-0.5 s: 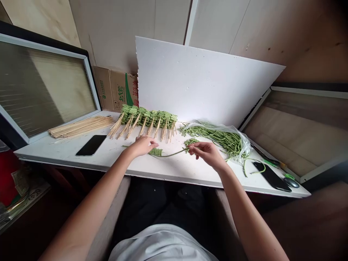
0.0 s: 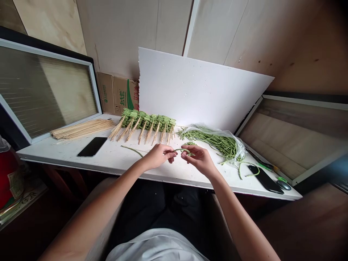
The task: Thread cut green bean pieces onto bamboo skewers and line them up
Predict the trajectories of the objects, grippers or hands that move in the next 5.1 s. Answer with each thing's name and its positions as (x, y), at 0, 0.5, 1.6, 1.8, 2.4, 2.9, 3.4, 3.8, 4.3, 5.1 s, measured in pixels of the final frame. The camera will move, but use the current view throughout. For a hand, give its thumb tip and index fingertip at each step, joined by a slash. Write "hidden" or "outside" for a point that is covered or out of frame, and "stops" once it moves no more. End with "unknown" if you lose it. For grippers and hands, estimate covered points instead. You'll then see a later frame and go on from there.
long green bean: (142, 156) (146, 159) (161, 169) (158, 169) (155, 166) (156, 165) (160, 166) (141, 158) stops
left hand: (179, 155)/(175, 161) (183, 153)/(183, 149) (177, 154)/(179, 159) (176, 150)/(177, 154) (176, 147)/(176, 147) (178, 148)/(175, 140) (181, 152)/(179, 143) (180, 152)/(179, 152) (178, 152)/(177, 157) (176, 156)/(174, 164)
right hand: (183, 156)/(181, 148) (185, 153)/(184, 151) (183, 157)/(181, 158) (192, 149)/(190, 150) (204, 149)/(204, 151) (200, 147)/(201, 148) (178, 156)/(179, 154) (183, 151)/(184, 150) (180, 154)/(178, 152) (180, 157)/(178, 159)

